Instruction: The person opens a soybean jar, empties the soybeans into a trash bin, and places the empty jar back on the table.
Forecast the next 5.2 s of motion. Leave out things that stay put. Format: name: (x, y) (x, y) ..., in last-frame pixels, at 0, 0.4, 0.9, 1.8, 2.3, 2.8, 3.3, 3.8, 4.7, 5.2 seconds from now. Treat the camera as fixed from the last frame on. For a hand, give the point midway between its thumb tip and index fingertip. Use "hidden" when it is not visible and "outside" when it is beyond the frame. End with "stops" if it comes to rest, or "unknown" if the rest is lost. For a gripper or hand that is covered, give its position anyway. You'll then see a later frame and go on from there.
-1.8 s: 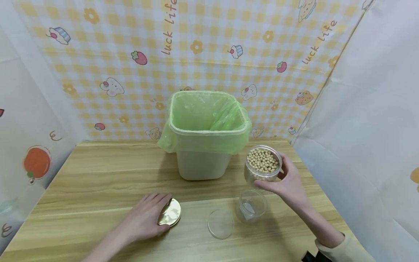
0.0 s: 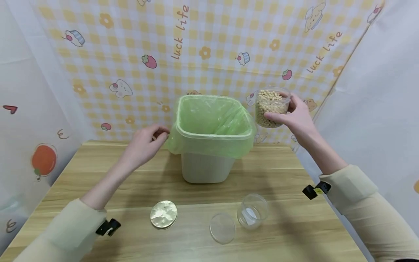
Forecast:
clear plastic soybean jar: (272, 108) (257, 102) (242, 98) (229, 97) (228, 98) stops
left hand: (165, 133) (176, 122) (176, 125) stops
right hand: (269, 102) (255, 97) (239, 95) (227, 95) stops

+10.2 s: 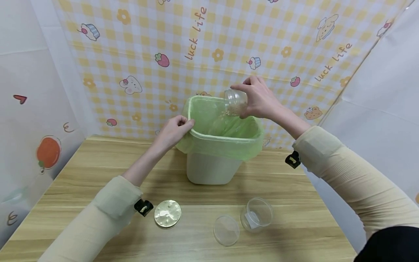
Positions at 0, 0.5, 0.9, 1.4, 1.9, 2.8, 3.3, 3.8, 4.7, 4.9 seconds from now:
clear plastic soybean jar: (236, 102) (235, 103) (234, 103) (232, 103) (230, 103) (230, 101) (229, 102) (234, 102) (255, 135) (245, 154)
right hand: (235, 101) (234, 100) (234, 100) (232, 100) (232, 99) (230, 96) (227, 100) (235, 95) (252, 134) (241, 156)

